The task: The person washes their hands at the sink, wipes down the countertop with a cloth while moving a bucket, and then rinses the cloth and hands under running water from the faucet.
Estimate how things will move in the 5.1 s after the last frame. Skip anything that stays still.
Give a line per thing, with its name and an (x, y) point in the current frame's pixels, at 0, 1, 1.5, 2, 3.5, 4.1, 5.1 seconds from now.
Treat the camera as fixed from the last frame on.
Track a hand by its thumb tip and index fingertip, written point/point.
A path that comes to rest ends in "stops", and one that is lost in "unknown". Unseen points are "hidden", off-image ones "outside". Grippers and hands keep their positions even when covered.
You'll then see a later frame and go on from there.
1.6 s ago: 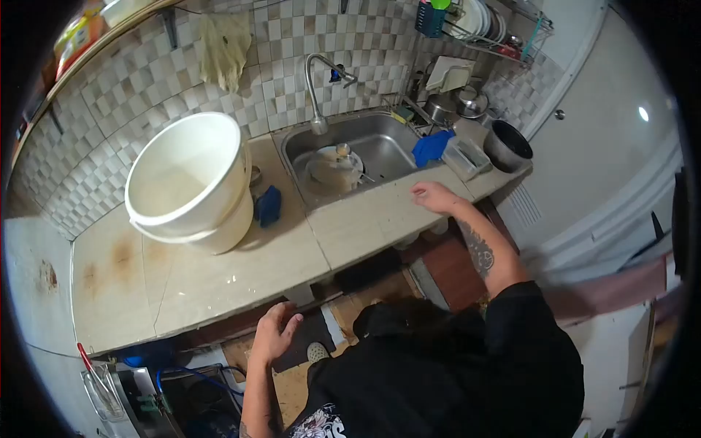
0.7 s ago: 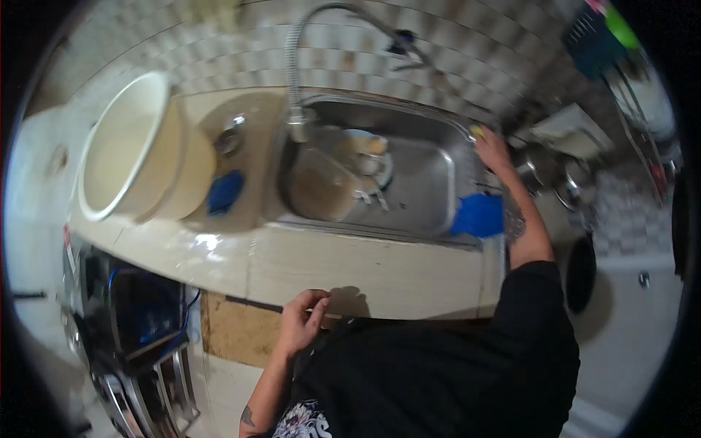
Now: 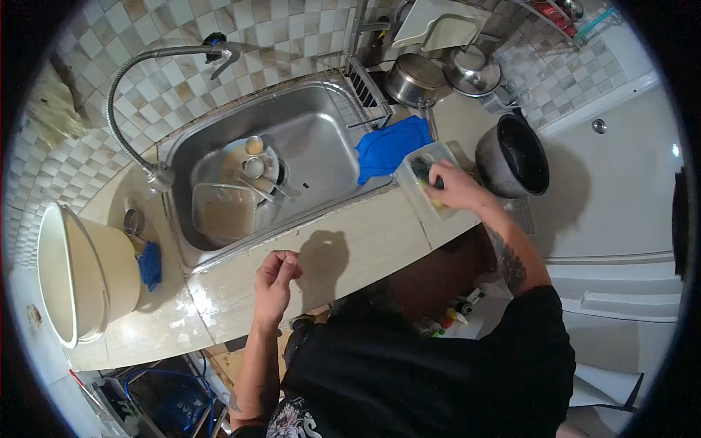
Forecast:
metal faucet lever: (222, 66) (222, 66) (222, 66) (222, 66) (222, 66) (243, 65) (211, 73)
left hand: (290, 257)/(296, 259) (182, 182)/(205, 166) (207, 172)/(214, 161) (215, 182)/(210, 172) (325, 149)/(321, 139) (144, 182)/(162, 169) (191, 181)/(177, 179)
right hand: (431, 191)/(436, 182) (207, 166)/(200, 169) (211, 171)/(201, 172) (229, 153)/(199, 181) (289, 165)/(264, 171) (242, 84)/(240, 83) unknown

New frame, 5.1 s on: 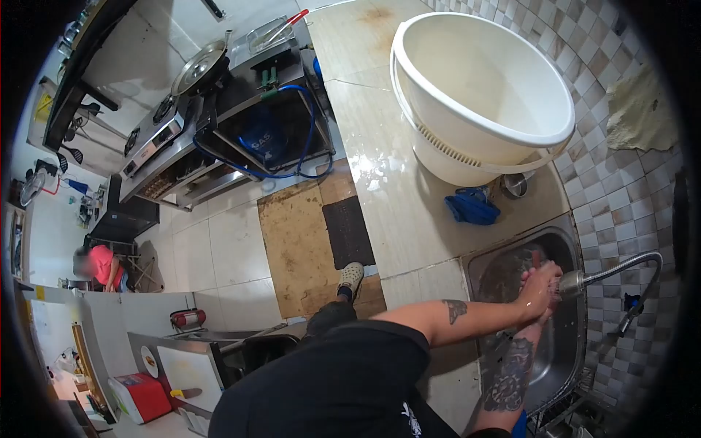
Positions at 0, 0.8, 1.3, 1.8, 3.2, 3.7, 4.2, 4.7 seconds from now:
left hand: (548, 286)/(553, 270) (551, 287)/(558, 266) (541, 278)/(541, 254) (531, 271)/(536, 281) (557, 279)/(557, 272) (551, 275)/(553, 254) (551, 278)/(557, 263) (551, 278)/(548, 255)

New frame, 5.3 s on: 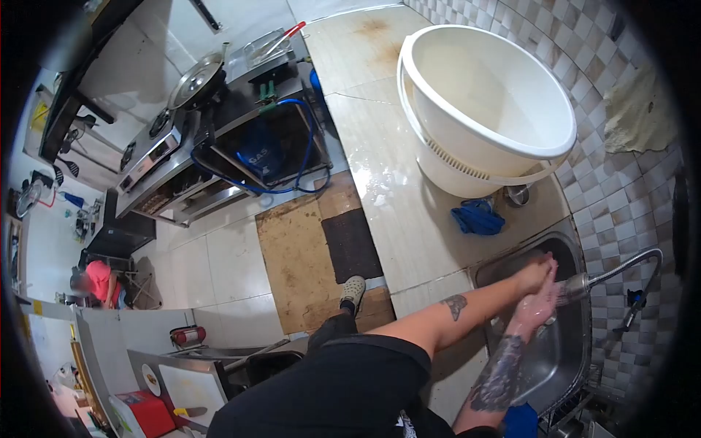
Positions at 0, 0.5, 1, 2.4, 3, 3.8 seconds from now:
blue cloth with gray patch: hidden hidden (462, 216) (538, 282) (531, 282) (548, 284)
left hand: (548, 276)/(551, 271) (563, 265)/(558, 264) (499, 244)/(503, 236) (542, 279)/(541, 269) (537, 290)/(525, 281) (539, 291)/(552, 271)
right hand: (562, 280)/(555, 258) (542, 292)/(550, 282) (538, 285)/(544, 275) (553, 282)/(544, 276) (554, 289)/(551, 284) (547, 301)/(550, 285)

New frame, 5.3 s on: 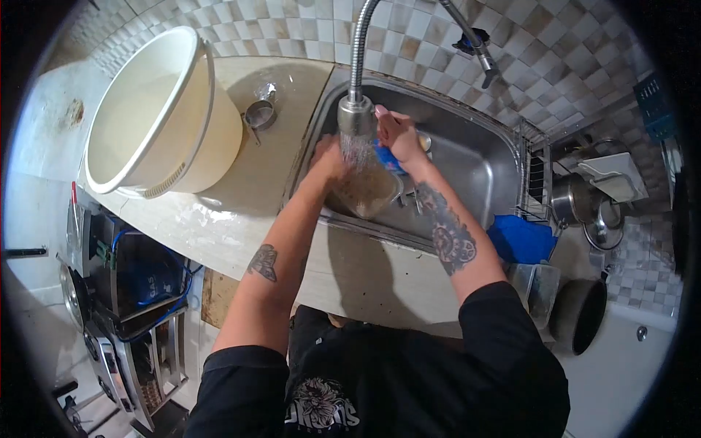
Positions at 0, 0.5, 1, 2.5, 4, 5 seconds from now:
blue cloth with gray patch: (387, 155) (428, 185) (438, 161) (362, 148) hidden (338, 153)
clear plastic food container: (366, 187) (383, 198) (383, 171) (394, 132) stops
left hand: (355, 153)/(352, 145) (372, 162)/(373, 159) (357, 153)/(354, 143) (327, 139)/(332, 142) (329, 133)/(325, 131) (327, 137)/(342, 145)
right hand: (379, 113)/(378, 132) (418, 197)/(424, 171) (422, 164)/(434, 134) (368, 127)/(353, 129) (348, 132)/(349, 125) (337, 132)/(327, 126)

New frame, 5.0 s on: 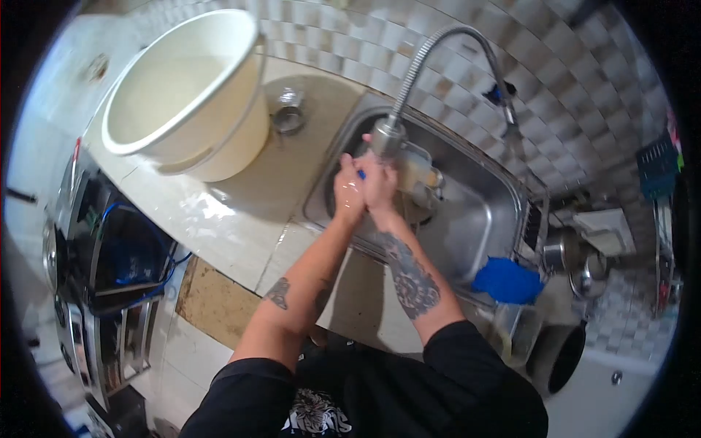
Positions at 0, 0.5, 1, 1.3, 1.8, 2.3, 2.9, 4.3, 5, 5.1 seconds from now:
blue cloth with gray patch: (361, 174) (377, 185) (418, 208) (478, 185) (300, 281) (123, 340) (122, 353) (125, 150) (94, 138) (93, 132)
left hand: (354, 157)/(364, 167) (367, 163)/(378, 174) (420, 204)/(408, 189) (469, 218)/(459, 193) (257, 283)/(255, 263) (140, 342)/(128, 327) (136, 358)/(129, 353) (156, 336)/(160, 336) (117, 304)/(121, 306) (95, 263)/(98, 265)
right hand: (367, 154)/(359, 146) (403, 151)/(394, 166) (500, 125)/(483, 114) (505, 175)/(476, 155) (300, 275)/(293, 254) (126, 337)/(113, 327) (112, 352)/(106, 348) (137, 177)/(150, 145) (90, 159)/(89, 132) (88, 151)/(87, 130)

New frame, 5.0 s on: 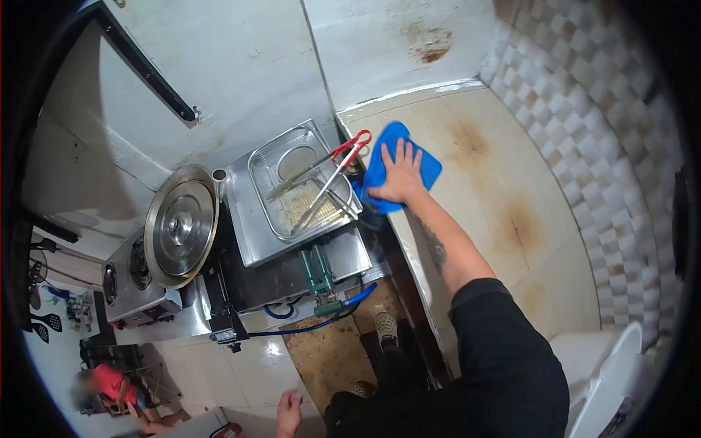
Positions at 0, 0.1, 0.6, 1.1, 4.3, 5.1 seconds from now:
blue cloth with gray patch: (400, 168) (385, 140) (439, 139) (490, 277) (423, 121) (570, 280)
left hand: (298, 398)/(298, 396) (318, 374)/(312, 367) (292, 402)/(291, 398) (272, 416)/(275, 417) (286, 343)/(286, 348) (274, 360)/(275, 360)
right hand: (372, 192)/(391, 144) (358, 157)/(372, 120) (433, 136)/(447, 117) (472, 258)/(502, 235) (407, 124)/(412, 107) (565, 264)/(571, 264)

